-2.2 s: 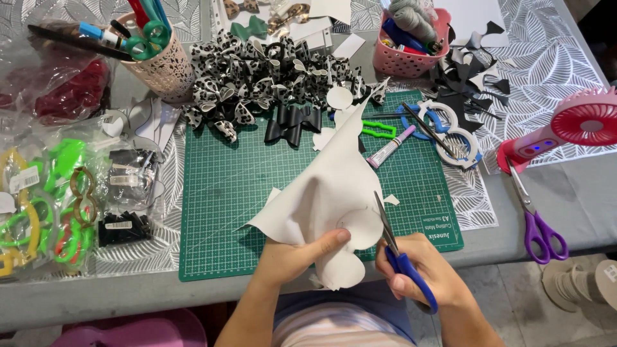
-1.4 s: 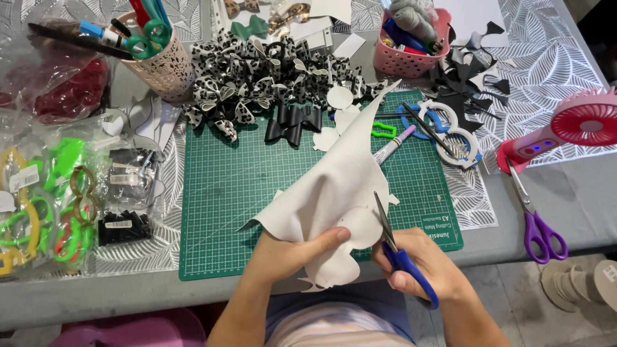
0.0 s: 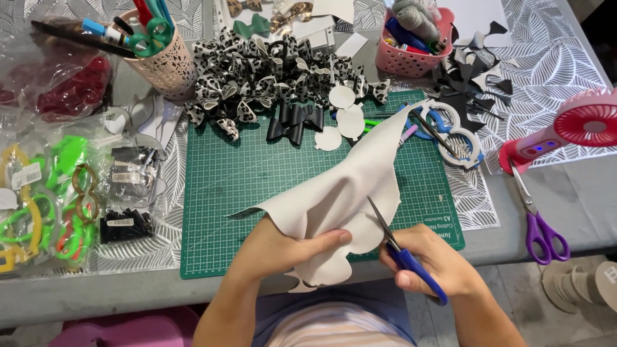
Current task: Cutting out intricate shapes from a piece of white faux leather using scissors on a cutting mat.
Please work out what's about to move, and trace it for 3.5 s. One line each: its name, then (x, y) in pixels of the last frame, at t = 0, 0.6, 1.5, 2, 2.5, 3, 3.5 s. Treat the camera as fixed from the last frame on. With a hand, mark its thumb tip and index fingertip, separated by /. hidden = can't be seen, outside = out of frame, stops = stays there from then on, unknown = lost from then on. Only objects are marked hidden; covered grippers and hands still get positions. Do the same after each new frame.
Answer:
blue-handled scissors: (395, 248) (396, 247) (391, 245) (390, 250) (390, 249) (389, 242) (386, 239)
left hand: (346, 234)/(340, 189) (344, 235)/(339, 181) (358, 224)/(337, 182) (363, 227)/(337, 190) (363, 227)/(343, 196) (347, 219)/(338, 177) (337, 214)/(340, 163)
right hand: (399, 279)/(402, 271) (395, 278)/(403, 273) (374, 262)/(373, 262) (377, 259)/(357, 246) (375, 255)/(371, 256) (388, 268)/(383, 265) (387, 269)/(387, 267)

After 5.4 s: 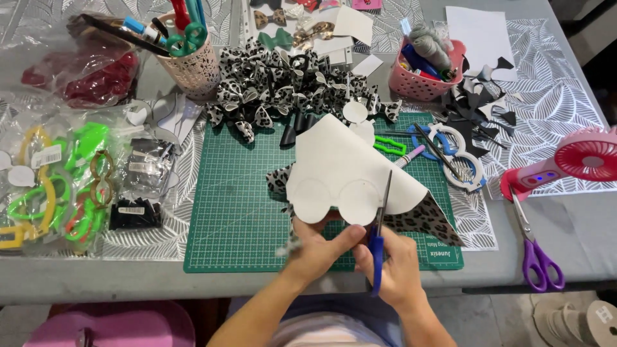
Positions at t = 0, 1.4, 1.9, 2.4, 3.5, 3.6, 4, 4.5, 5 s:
blue-handled scissors: (378, 233) (364, 259) (380, 259) (370, 254) (367, 251) (366, 252) (369, 256) (365, 266) (364, 277)
white faux leather sheet with leopard-print side: (352, 178) (337, 205) (327, 204) (326, 204) (319, 204) (320, 204) (323, 206) (327, 210) (331, 211)
left hand: (366, 226)/(350, 200) (339, 239)/(339, 226) (330, 237)/(333, 232) (332, 240)/(337, 234) (331, 245)/(337, 237) (332, 246)/(338, 239) (337, 247)/(339, 243) (340, 251)/(338, 238) (351, 253)/(349, 241)
right hand: (358, 246)/(363, 255) (360, 274)/(376, 296) (384, 279)/(405, 288) (374, 276)/(394, 278) (371, 277)/(390, 272) (371, 277)/(390, 273) (373, 280)/(390, 278) (366, 284)/(376, 293) (362, 295)/(354, 307)

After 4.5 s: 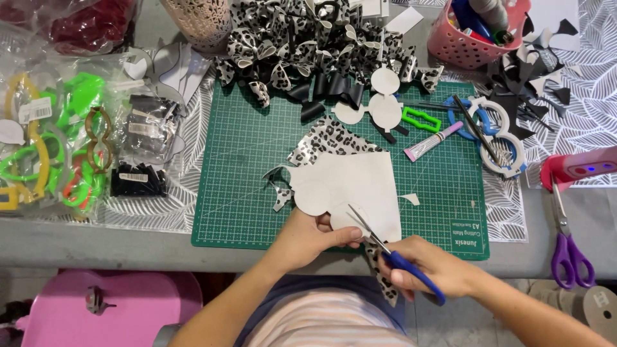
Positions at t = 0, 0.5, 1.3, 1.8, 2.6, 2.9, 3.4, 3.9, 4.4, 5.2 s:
blue-handled scissors: (388, 254) (384, 265) (395, 265) (398, 266) (398, 267) (398, 269) (400, 267) stops
left hand: (359, 234)/(356, 219) (370, 237)/(367, 223) (382, 219)/(374, 196) (376, 225)/(364, 204) (376, 229)/(363, 204) (378, 229)/(366, 205) (386, 234)/(372, 209) (381, 237)/(368, 212) (382, 238)/(371, 217) (380, 238)/(368, 226)
right hand: (390, 276)/(395, 281) (383, 287)/(370, 293) (395, 286)/(377, 292) (402, 289)/(375, 292) (400, 291)/(382, 296) (397, 294)/(383, 301) (405, 291)/(384, 294) (403, 294)/(393, 302) (406, 295)/(396, 303) (408, 295)/(403, 300)

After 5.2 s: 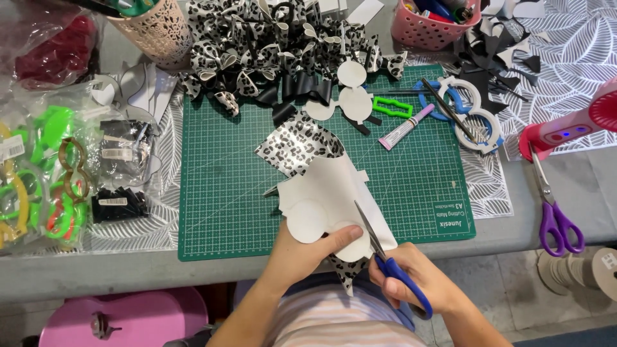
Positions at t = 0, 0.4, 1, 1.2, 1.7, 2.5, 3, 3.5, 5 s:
blue-handled scissors: (384, 258) (385, 254) (352, 237) (352, 238) (353, 239) (356, 242) (363, 245) (366, 238) (358, 226)
white faux leather sheet with leopard-print side: (328, 195) (327, 180) (310, 175) (309, 177) (310, 177) (310, 179) (313, 179) (318, 172) (327, 159)
left hand: (358, 230)/(346, 220) (345, 205)/(333, 198) (338, 209)/(329, 186) (336, 212)/(327, 189) (335, 216)/(326, 190) (337, 219)/(331, 201) (340, 223)/(332, 208) (341, 209)/(334, 179) (333, 197)/(320, 140)
right hand: (386, 284)/(389, 289) (399, 275)/(389, 294) (357, 258)/(346, 267) (357, 260)/(347, 268) (357, 263)/(353, 269) (359, 268)/(361, 274) (366, 273)/(373, 274) (363, 264)/(368, 269) (354, 252)/(357, 256)

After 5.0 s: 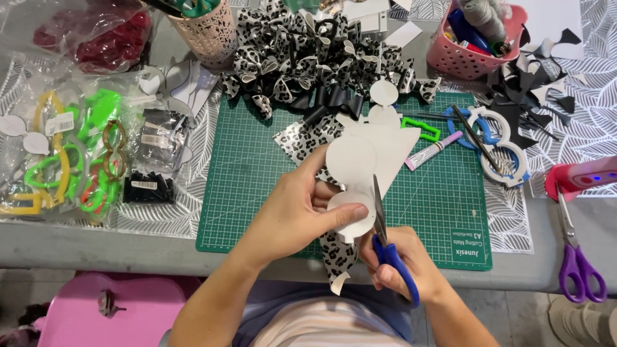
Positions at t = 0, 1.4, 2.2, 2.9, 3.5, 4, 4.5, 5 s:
blue-handled scissors: (384, 243) (395, 245) (397, 243) (399, 243) (401, 244) (388, 251) (380, 266) (379, 267)
white faux leather sheet with leopard-print side: (362, 173) (370, 179) (369, 183) (369, 187) (372, 189) (364, 193) (351, 192) (350, 196)
left hand: (364, 212)/(355, 155) (371, 216)/(371, 147) (373, 224)/(382, 157) (369, 234)/(384, 164) (369, 236)/(386, 167) (365, 220)/(359, 181) (361, 226)/(363, 218) (362, 235)/(366, 226)
right hand: (380, 268)/(376, 273) (391, 271)/(392, 274) (399, 273)/(398, 265) (400, 280)/(408, 269) (400, 281)/(413, 270) (378, 276)/(390, 282) (360, 282)/(366, 291) (359, 282)/(368, 290)

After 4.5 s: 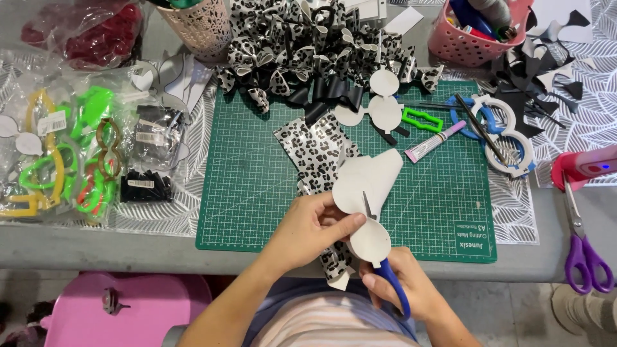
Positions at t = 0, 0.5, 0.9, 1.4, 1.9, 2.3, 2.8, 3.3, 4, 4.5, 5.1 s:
blue-handled scissors: (382, 260) (381, 262) (381, 262) (387, 260) (383, 247) (384, 248) (382, 249) (384, 247) (389, 254) (390, 243) (392, 241)
left hand: (362, 220)/(364, 212) (363, 229)/(367, 221) (366, 229)/(369, 222) (369, 206)/(371, 193) (370, 215)/(366, 193) (370, 218)/(367, 203) (370, 216)/(368, 202) (380, 215)/(371, 238) (375, 219)/(373, 224) (377, 224)/(368, 232) (377, 219)/(367, 233)
right hand: (362, 277)/(368, 286) (361, 277)/(370, 285) (360, 276)/(369, 287) (367, 274)/(372, 278) (367, 270)/(362, 272) (367, 268)/(363, 273) (365, 270)/(369, 274) (372, 268)/(370, 271) (375, 274)/(379, 277) (378, 276)/(379, 277) (399, 282)/(384, 272)

